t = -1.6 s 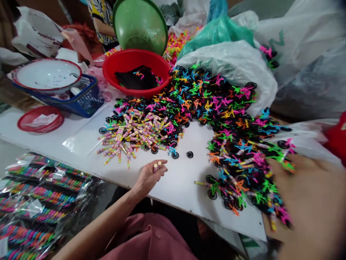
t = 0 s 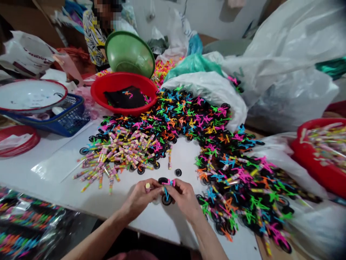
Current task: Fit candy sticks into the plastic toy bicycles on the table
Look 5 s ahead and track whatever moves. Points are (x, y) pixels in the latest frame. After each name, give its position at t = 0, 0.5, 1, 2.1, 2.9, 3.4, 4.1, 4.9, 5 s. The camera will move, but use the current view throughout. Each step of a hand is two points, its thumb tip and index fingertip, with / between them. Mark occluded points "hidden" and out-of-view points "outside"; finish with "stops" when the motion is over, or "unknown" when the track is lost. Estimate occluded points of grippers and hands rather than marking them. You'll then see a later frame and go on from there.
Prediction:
bunch of wrapped candy sticks: (148, 187) (151, 190) (162, 196) (156, 174) (160, 205) (180, 183) hidden hidden hidden
yellow toy bicycle with blue handlebar: hidden hidden hidden (168, 186) (164, 207) (194, 179) (262, 180) stops
left hand: (165, 189)/(163, 191) (164, 187)/(164, 191) (173, 196)/(171, 196) (165, 175)/(164, 173) (161, 206)/(161, 206) (171, 184)/(173, 178) (145, 182)/(145, 180) (130, 183)/(127, 180) (126, 184)/(127, 181)
right hand: (166, 184)/(170, 193) (170, 185)/(175, 195) (190, 127)/(192, 118) (171, 180)/(172, 185) (166, 202)/(166, 207) (199, 185)/(200, 191) (177, 156)/(177, 154) (150, 169)/(148, 168) (150, 169)/(149, 168)

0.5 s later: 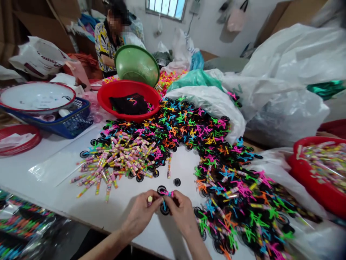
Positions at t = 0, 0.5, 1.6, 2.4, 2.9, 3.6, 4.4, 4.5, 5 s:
bunch of wrapped candy sticks: (150, 200) (161, 207) (156, 183) (160, 217) (180, 194) hidden hidden hidden hidden
yellow toy bicycle with blue handlebar: hidden hidden (167, 196) (163, 219) (194, 191) (261, 196) stops
bunch of wrapped candy sticks: hidden hidden hidden hidden hidden hidden (120, 192) (119, 198) (128, 195)
left hand: (164, 198)/(163, 202) (172, 208)/(170, 208) (165, 185)/(164, 183) (161, 218)/(160, 219) (171, 195)/(173, 189) (144, 191)/(145, 189) (130, 192)/(127, 189) (126, 192)/(126, 189) (135, 190)/(138, 189)
right hand: (170, 196)/(175, 207) (191, 137)/(193, 129) (171, 191)/(172, 196) (166, 214)/(165, 220) (200, 198)/(201, 204) (177, 166)/(177, 164) (149, 178)/(148, 176) (149, 178)/(149, 177) (152, 169)/(149, 169)

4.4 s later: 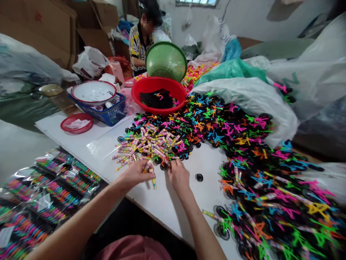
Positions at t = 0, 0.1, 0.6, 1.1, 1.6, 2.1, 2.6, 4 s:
bunch of wrapped candy sticks: (150, 172) (149, 177) (155, 176) (173, 184) (147, 172) (148, 171) (163, 184) (165, 168)
orange toy bicycle: hidden hidden (162, 162) (162, 162) (165, 173) (170, 188) (184, 184) hidden
left hand: (158, 173)/(155, 171) (154, 173)/(154, 171) (161, 173)/(163, 174) (175, 184)/(177, 184) (157, 174)/(156, 171) (158, 176)/(158, 174) (174, 191)/(171, 186) (176, 170)/(176, 169)
right hand: (173, 167)/(171, 165) (173, 167)/(172, 166) (176, 159)/(173, 159) (176, 190)/(177, 175) (165, 181)/(165, 178) (174, 187)/(171, 184) (182, 183)/(182, 180) (189, 147)/(190, 142)

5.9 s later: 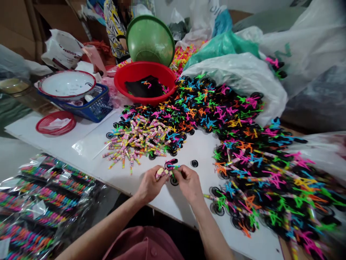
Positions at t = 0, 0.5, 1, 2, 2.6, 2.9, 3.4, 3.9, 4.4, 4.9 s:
bunch of wrapped candy sticks: (162, 173) (169, 168) (163, 150) (167, 162) (163, 170) (167, 174) (177, 174) (172, 155) (163, 166) (174, 166)
pink toy bicycle: hidden hidden hidden (195, 167) (180, 181) (177, 177) hidden hidden hidden hidden
pink toy bicycle: hidden hidden hidden (194, 145) (194, 145) (194, 145) (194, 145) (184, 165) (175, 173) (186, 169)
left hand: (170, 175)/(166, 179) (176, 170)/(178, 167) (175, 151)/(170, 156) (172, 164)/(174, 165) (173, 177)/(172, 179) (175, 176)/(172, 179) (182, 177)/(182, 174) (182, 157)/(176, 159) (173, 159)/(171, 163) (177, 168)/(180, 166)
right hand: (171, 169)/(173, 176) (220, 131)/(223, 124) (182, 171)/(174, 168) (190, 165)/(189, 168) (181, 174)/(182, 181) (175, 171)/(180, 181) (221, 148)/(217, 141) (183, 166)/(183, 172) (188, 178)/(179, 169) (192, 167)/(193, 175)

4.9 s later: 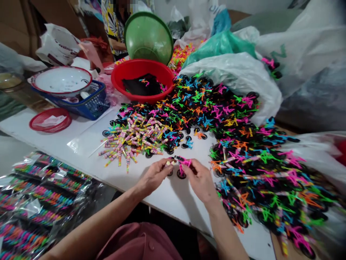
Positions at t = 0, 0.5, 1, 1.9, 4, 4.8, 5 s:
bunch of wrapped candy sticks: (170, 163) (168, 173) (152, 160) (167, 176) hidden hidden hidden
pink toy bicycle: (182, 166) (179, 174) (279, 179) hidden hidden hidden hidden
orange toy bicycle: (189, 165) (189, 165) (189, 165) (174, 179) (309, 163) stops
bunch of wrapped candy sticks: hidden hidden hidden hidden (152, 125) (166, 158) (154, 174)
left hand: (174, 165)/(176, 163) (176, 176)/(176, 173) (161, 163)/(162, 158) (171, 178)/(173, 174) (155, 120)/(158, 116) (170, 159)/(172, 146) (168, 168)/(171, 159)
right hand: (187, 165)/(189, 172) (180, 170)/(184, 179) (265, 176)/(269, 175) (176, 173)/(178, 180) (189, 137)/(190, 139) (156, 171)/(159, 150) (151, 179)/(152, 156)

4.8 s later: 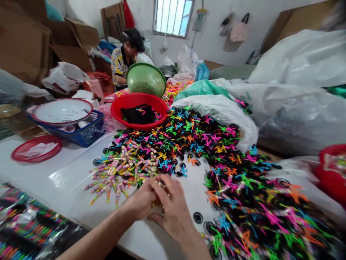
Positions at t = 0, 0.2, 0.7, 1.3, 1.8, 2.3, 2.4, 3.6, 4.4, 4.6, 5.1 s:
bunch of wrapped candy sticks: (159, 194) (147, 214) (160, 192) (135, 184) (150, 204) (160, 217) (157, 222) (157, 189) (154, 202) (156, 207) (156, 212)
orange toy bicycle with yellow handlebar: (194, 160) (194, 160) (193, 161) (146, 213) (164, 206) (181, 216) (172, 218) hidden hidden hidden hidden
blue toy bicycle: (182, 170) (182, 170) (182, 170) (182, 170) (182, 170) (182, 170) (182, 170) (182, 193) (169, 201) (170, 207) (170, 217)
left hand: (164, 195)/(166, 178) (162, 206)/(165, 193) (169, 187)/(167, 187) (145, 184)/(146, 185) (159, 208)/(159, 205) (165, 222)/(168, 216) (163, 224)/(168, 217) (167, 195)/(166, 187) (165, 201)/(164, 204) (166, 209)/(166, 208) (167, 218)/(167, 217)
right hand: (149, 210)/(153, 185) (143, 222)/(145, 191) (197, 163)/(195, 164) (150, 208)/(145, 212) (169, 201)/(171, 207) (177, 211)/(179, 218) (175, 212)/(178, 220) (186, 200)/(178, 189) (176, 197)/(179, 205) (169, 201)/(173, 210) (171, 211)/(176, 221)

